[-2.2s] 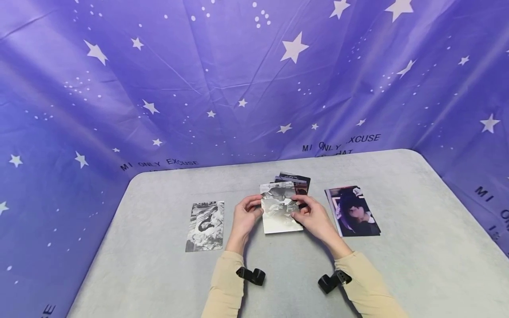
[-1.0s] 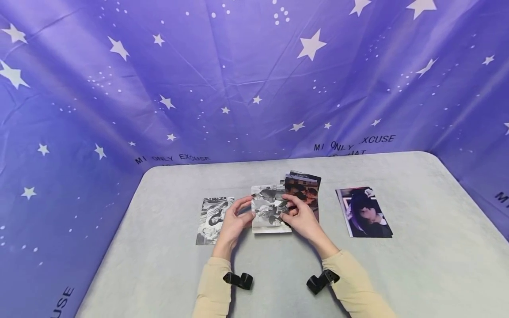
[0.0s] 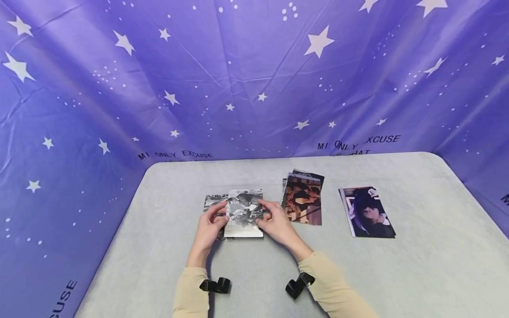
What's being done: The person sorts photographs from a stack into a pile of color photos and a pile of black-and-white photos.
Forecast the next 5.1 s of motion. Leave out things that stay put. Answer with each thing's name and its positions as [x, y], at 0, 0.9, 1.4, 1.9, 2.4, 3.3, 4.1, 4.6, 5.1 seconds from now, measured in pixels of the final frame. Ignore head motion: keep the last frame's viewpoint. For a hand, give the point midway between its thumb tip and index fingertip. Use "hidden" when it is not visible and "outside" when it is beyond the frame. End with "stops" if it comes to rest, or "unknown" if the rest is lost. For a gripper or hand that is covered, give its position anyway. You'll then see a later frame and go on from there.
light black-and-white photo: [244, 213] [222, 217] stops
left hand: [230, 212] [209, 215] [207, 216] [205, 215] [202, 214] [222, 211] [247, 211] [275, 211] [289, 206]
right hand: [261, 213] [239, 217] [236, 219] [233, 218] [234, 218] [273, 217] [304, 210] [318, 205] [327, 203]

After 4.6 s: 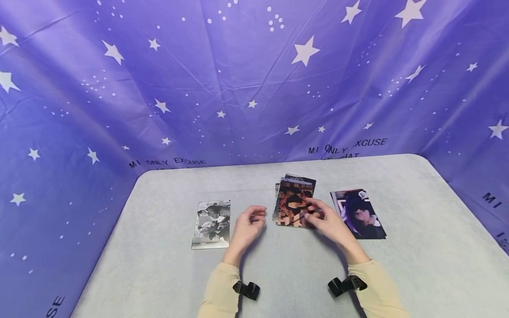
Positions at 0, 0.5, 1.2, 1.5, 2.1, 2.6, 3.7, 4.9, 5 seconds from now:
orange-brown color photo: [296, 205] [296, 205] [300, 212] [302, 215] [306, 213] [314, 210] [342, 213] [357, 215] [357, 215]
left hand: [268, 216] [282, 211] [286, 211] [288, 213] [293, 211] [301, 208] [329, 210] [345, 216] [345, 216]
right hand: [311, 209] [319, 207] [320, 208] [320, 211] [326, 211] [334, 209] [360, 210] [376, 213] [376, 212]

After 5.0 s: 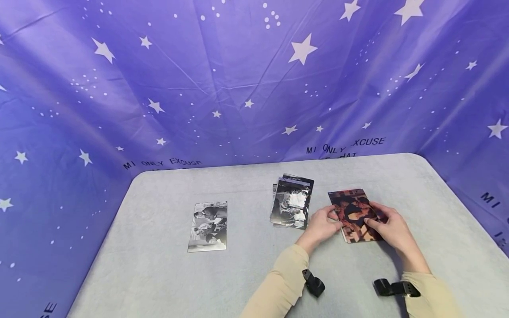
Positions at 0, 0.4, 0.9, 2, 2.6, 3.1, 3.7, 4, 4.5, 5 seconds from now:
dark black-and-white photo: [290, 204] [290, 204] [290, 204] [290, 204] [292, 204] [293, 205] [289, 212] [288, 212] [280, 213] [269, 213]
left hand: [343, 216] [342, 217] [332, 216] [290, 209] [283, 210] [280, 207] [279, 214] [277, 215] [267, 214] [256, 214]
right hand: [374, 212] [374, 211] [363, 211] [335, 207] [314, 212] [312, 212] [309, 211] [305, 211] [299, 210] [288, 209]

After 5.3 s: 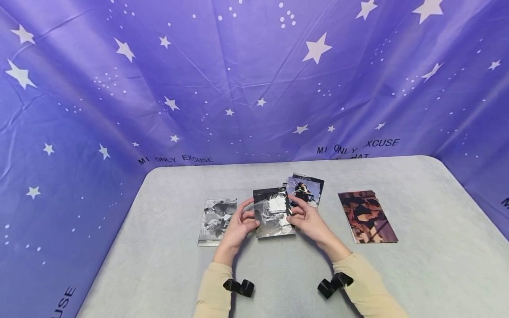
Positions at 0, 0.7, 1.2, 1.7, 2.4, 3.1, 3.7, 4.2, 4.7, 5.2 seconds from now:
dark black-and-white photo: [274, 212] [258, 213] [246, 217] [235, 220] [220, 223] stops
left hand: [260, 213] [244, 213] [233, 217] [221, 219] [207, 224] [206, 224] [206, 222] [205, 220] [207, 218] [222, 214]
right hand: [292, 209] [277, 212] [266, 215] [255, 220] [240, 221] [237, 222] [237, 221] [244, 221] [263, 219] [283, 213]

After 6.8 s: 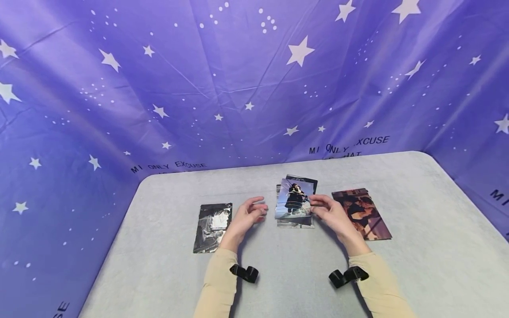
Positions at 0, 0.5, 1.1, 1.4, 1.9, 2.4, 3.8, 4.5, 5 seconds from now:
blue color photo of a figure in black: [294, 199] [294, 199] [294, 199] [293, 201] [291, 204] [290, 208] [310, 210] [325, 215] [336, 218]
left hand: [267, 206] [275, 201] [277, 197] [277, 199] [275, 204] [275, 206] [296, 208] [311, 213] [322, 218]
right hand: [315, 204] [322, 201] [321, 202] [321, 203] [317, 203] [312, 206] [331, 206] [346, 209] [357, 211]

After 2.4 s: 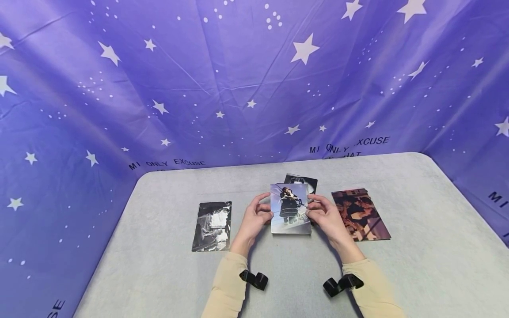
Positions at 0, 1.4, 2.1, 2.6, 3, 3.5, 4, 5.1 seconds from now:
blue color photo of a figure in black: [290, 208] [310, 210] [325, 214] [336, 218] [347, 218] [356, 216] stops
left hand: [275, 205] [296, 207] [311, 212] [322, 217] [333, 216] [343, 214] [346, 212] [342, 216]
right hand: [312, 205] [331, 206] [347, 208] [357, 212] [367, 210] [377, 210] [379, 210] [369, 209]

